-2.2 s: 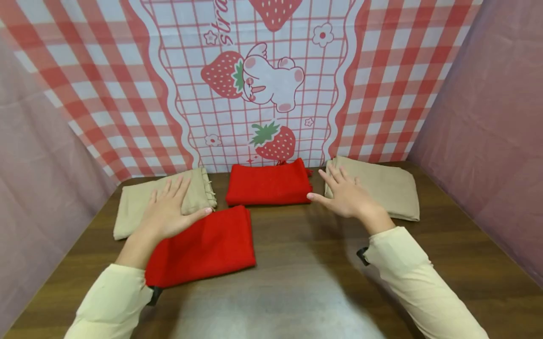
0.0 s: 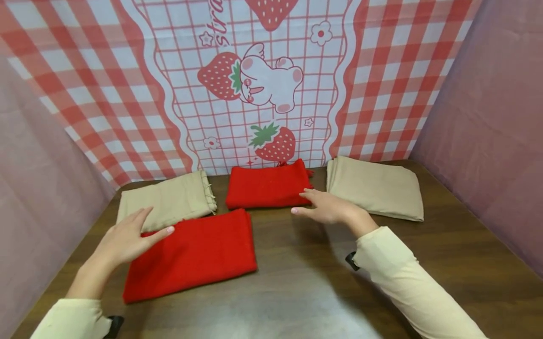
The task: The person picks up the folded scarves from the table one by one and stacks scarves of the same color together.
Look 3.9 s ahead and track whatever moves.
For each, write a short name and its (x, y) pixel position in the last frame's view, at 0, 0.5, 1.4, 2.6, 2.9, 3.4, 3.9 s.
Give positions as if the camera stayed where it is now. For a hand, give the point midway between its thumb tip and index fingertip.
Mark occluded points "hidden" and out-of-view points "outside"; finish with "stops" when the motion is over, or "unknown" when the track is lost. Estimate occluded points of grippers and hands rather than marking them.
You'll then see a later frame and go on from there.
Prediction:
left hand: (170, 216) (166, 221) (152, 227) (140, 234) (139, 238) (143, 242) (146, 245)
right hand: (301, 202) (295, 203) (285, 207) (277, 211) (275, 212) (273, 214) (267, 219)

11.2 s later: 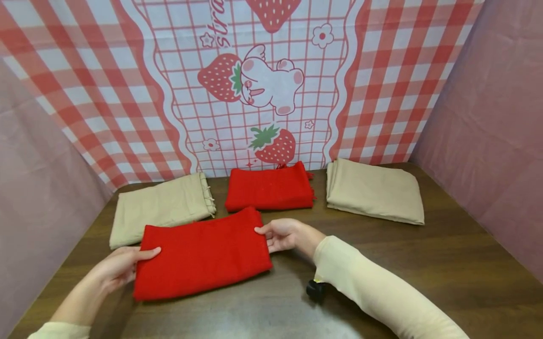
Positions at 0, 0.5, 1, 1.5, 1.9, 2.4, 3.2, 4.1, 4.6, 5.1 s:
folded red scarf: (204, 255) (207, 254) (211, 251) (217, 248) (224, 245) (231, 242) (242, 239) (254, 237) (260, 235) (264, 233)
right hand: (259, 231) (263, 230) (267, 226) (274, 222) (279, 220) (287, 218) (297, 217) (308, 216) (315, 215) (319, 214)

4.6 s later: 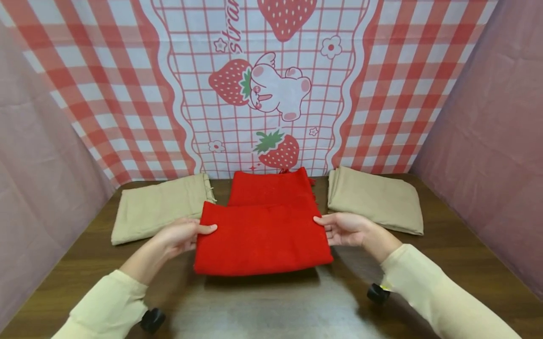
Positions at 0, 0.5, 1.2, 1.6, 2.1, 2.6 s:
folded red scarf: (263, 237) (267, 235) (272, 235) (277, 233) (280, 233) (286, 232)
left hand: (225, 226) (229, 224) (234, 223) (238, 221) (242, 220) (248, 220)
right hand: (318, 219) (322, 219) (327, 220) (330, 219) (335, 219) (341, 218)

